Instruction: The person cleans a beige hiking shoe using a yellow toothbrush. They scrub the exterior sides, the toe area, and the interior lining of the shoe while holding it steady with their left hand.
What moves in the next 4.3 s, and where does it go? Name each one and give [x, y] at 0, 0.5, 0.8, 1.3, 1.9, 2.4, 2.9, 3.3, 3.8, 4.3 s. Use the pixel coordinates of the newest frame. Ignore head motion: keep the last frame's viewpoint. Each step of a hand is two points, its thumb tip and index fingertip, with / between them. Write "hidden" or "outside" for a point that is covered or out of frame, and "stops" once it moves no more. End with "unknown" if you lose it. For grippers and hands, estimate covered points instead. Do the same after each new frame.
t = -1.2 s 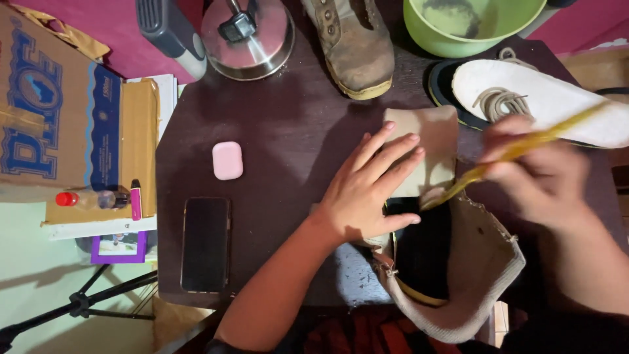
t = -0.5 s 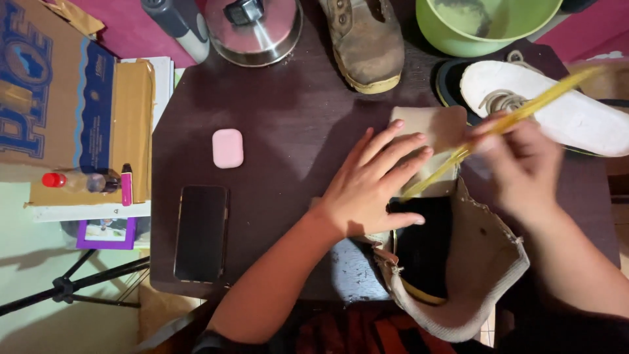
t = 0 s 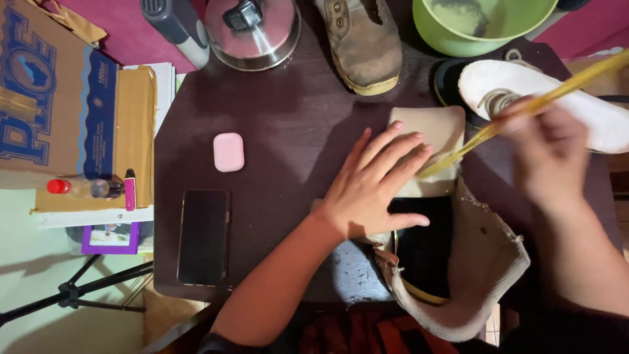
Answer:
yellow toothbrush: [521, 112] [530, 105] [533, 105] [546, 113] [514, 126] [520, 120] [543, 123] [489, 150] [526, 130] [525, 159]
left hand: [427, 222]/[428, 151] [421, 204]/[421, 140] [423, 199]/[422, 141] [424, 197]/[422, 141] [425, 196]/[413, 128] [424, 196]/[410, 128] [420, 198]/[411, 129] [418, 201]/[424, 140] [419, 212]/[427, 141] [418, 223]/[427, 140]
right hand: [514, 119]/[511, 115] [536, 103]/[533, 99] [534, 102]/[551, 91] [552, 103]/[576, 100] [505, 124]/[520, 121] [501, 126]/[512, 126] [527, 124]/[547, 120] [488, 150]/[497, 148] [503, 139]/[522, 134] [497, 170]/[501, 162]

